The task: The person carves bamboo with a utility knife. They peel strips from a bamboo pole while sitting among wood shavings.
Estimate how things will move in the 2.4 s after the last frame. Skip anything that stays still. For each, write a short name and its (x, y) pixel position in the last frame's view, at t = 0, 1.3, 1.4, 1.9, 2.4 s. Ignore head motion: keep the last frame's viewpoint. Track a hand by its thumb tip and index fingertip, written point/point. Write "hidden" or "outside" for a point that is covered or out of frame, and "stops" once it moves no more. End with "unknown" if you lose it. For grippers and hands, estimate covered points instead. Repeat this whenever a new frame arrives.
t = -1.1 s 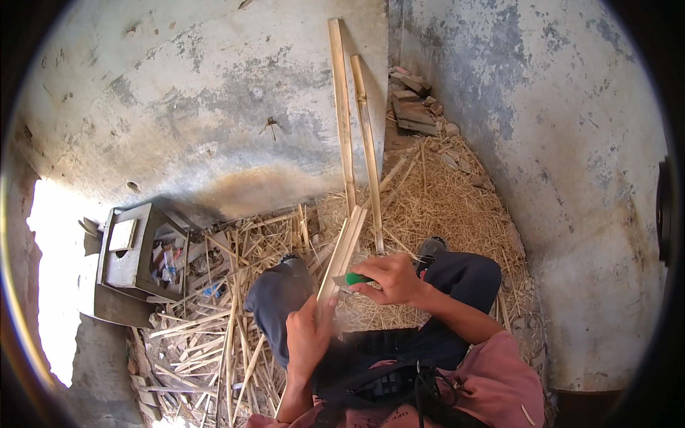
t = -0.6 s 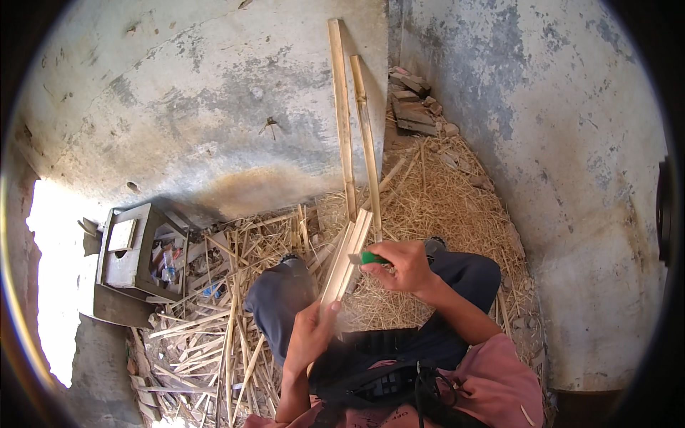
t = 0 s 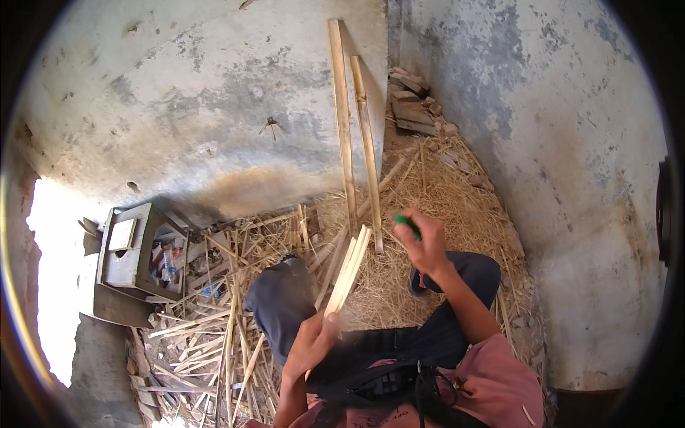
bundle of short bamboo strips: (339, 295) (334, 280) (334, 282) (325, 308) (333, 305)
green utility knife: (408, 224) (366, 262) (370, 256) (389, 238) (399, 228)
left hand: (331, 313)/(333, 332) (338, 300)/(331, 309) (338, 302)/(330, 311) (343, 306)/(323, 309) (355, 303)/(328, 308)
right hand: (393, 227)/(395, 221) (357, 272)/(365, 259) (362, 265)/(367, 253) (373, 242)/(375, 218) (377, 235)/(373, 233)

